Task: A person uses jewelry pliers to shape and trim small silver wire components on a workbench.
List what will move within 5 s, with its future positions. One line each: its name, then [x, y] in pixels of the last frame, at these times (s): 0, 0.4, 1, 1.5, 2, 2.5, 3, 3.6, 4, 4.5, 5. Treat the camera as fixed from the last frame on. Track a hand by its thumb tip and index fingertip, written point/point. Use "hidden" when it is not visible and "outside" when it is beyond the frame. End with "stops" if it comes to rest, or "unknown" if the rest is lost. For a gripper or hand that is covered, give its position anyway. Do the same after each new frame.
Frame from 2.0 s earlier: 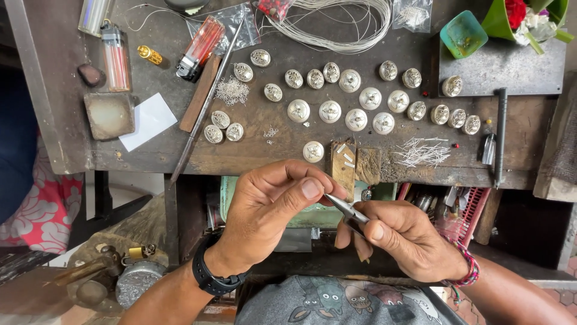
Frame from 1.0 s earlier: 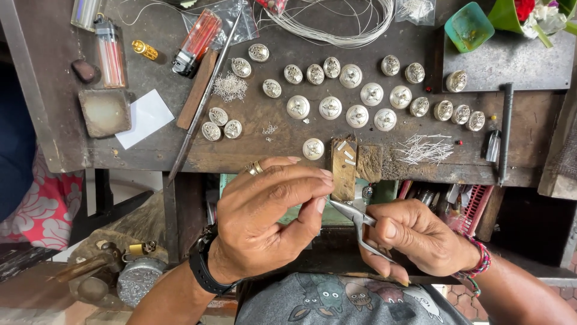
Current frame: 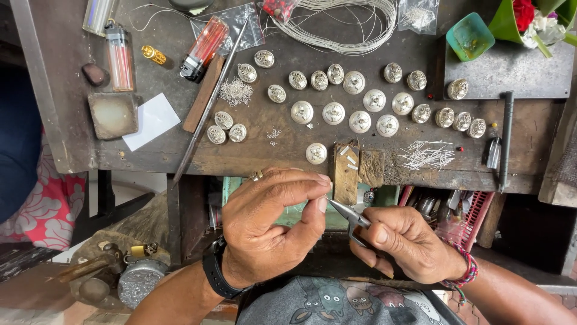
left hand: [320, 194]/[325, 187] [317, 190]/[320, 187] [315, 199]/[323, 183] [314, 187]/[321, 190] [314, 187]/[322, 184] [315, 187]/[323, 185] [314, 187]/[325, 186] [315, 188]/[326, 195] [312, 186]/[320, 197] stops
right hand: [374, 232]/[384, 252] [365, 233]/[372, 254] [366, 232]/[369, 252] [371, 228]/[369, 244] [359, 226]/[361, 218] [360, 225]/[362, 218] [360, 226]/[363, 222] [366, 227]/[369, 236] [370, 230]/[360, 254] [369, 228]/[354, 261] [370, 226]/[375, 259]

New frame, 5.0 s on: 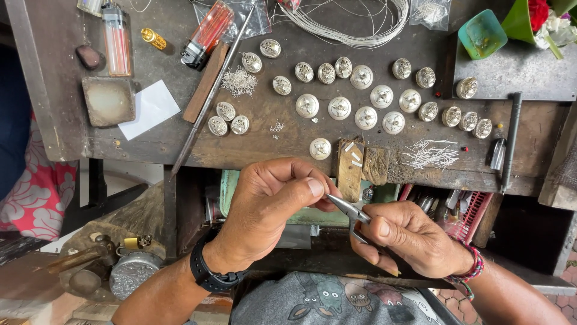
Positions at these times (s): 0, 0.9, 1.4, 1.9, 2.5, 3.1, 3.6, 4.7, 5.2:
steel jewelry pliers: [354, 213] [412, 220] [404, 195] [360, 199] [367, 202] [371, 205] [371, 207] [366, 207] [366, 209]
tiny silver wire piece: [325, 195] [363, 220] [374, 209] [331, 179] [335, 180] [337, 184] stops
left hand: [320, 185]/[326, 198] [359, 210]/[363, 219] [367, 214]/[367, 218] [328, 177]/[334, 176] [337, 185]/[336, 164] [342, 186]/[345, 174] [342, 188]/[344, 178] [341, 193]/[339, 167] [328, 195]/[332, 175]
right hand: [377, 226]/[378, 259] [374, 228]/[411, 230] [378, 218]/[410, 222] [377, 219]/[371, 203] [385, 219]/[383, 220] [393, 224]/[389, 226] [390, 224]/[388, 229] [382, 224]/[382, 230] [383, 232]/[383, 230]

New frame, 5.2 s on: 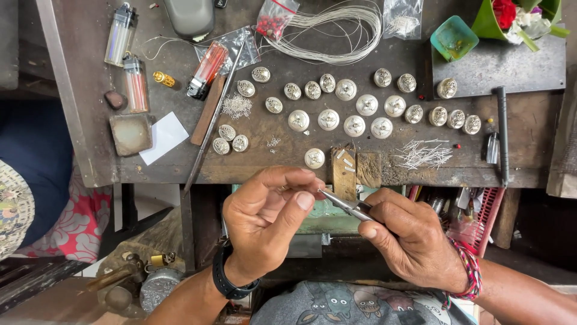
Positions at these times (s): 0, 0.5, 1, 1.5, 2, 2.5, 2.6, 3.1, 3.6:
steel jewelry pliers: [352, 209] [346, 212] [343, 210] [344, 208] [345, 210] [348, 207] [349, 209] [356, 213] [367, 215]
left hand: [307, 197]/[309, 178] [306, 182]/[305, 171] [301, 183]/[294, 172] [302, 182]/[293, 171] [302, 181]/[300, 172] [308, 182]/[300, 170] [309, 183]/[301, 171] [269, 158]/[266, 147] [265, 158]/[264, 148]
right hand: [368, 229]/[372, 229] [362, 227]/[363, 234] [357, 228]/[362, 225] [357, 225]/[361, 221] [358, 224]/[364, 228] [360, 222]/[366, 224] [362, 224]/[367, 225] [371, 233]/[382, 231] [380, 239]/[392, 234]

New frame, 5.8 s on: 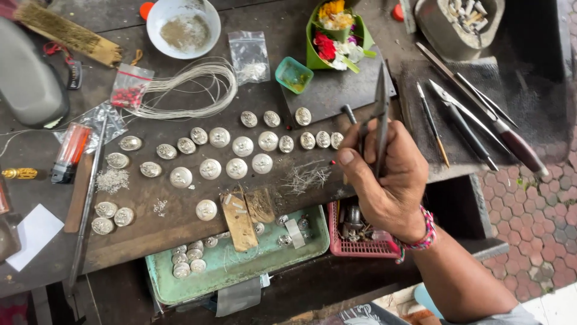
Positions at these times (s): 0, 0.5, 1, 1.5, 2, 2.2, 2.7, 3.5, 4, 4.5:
steel jewelry pliers: [381, 108] [372, 102] [370, 97] [369, 101] [379, 103] [378, 111] [352, 119] [343, 133] [327, 161] [313, 167]
right hand: [346, 146]/[374, 164] [342, 138]/[370, 154] [344, 132]/[370, 148] [346, 126]/[372, 143] [362, 133]/[360, 142] [366, 141]/[360, 147] [325, 163]/[346, 158] [315, 170]/[339, 164] [318, 168]/[333, 160] [319, 168]/[329, 169]

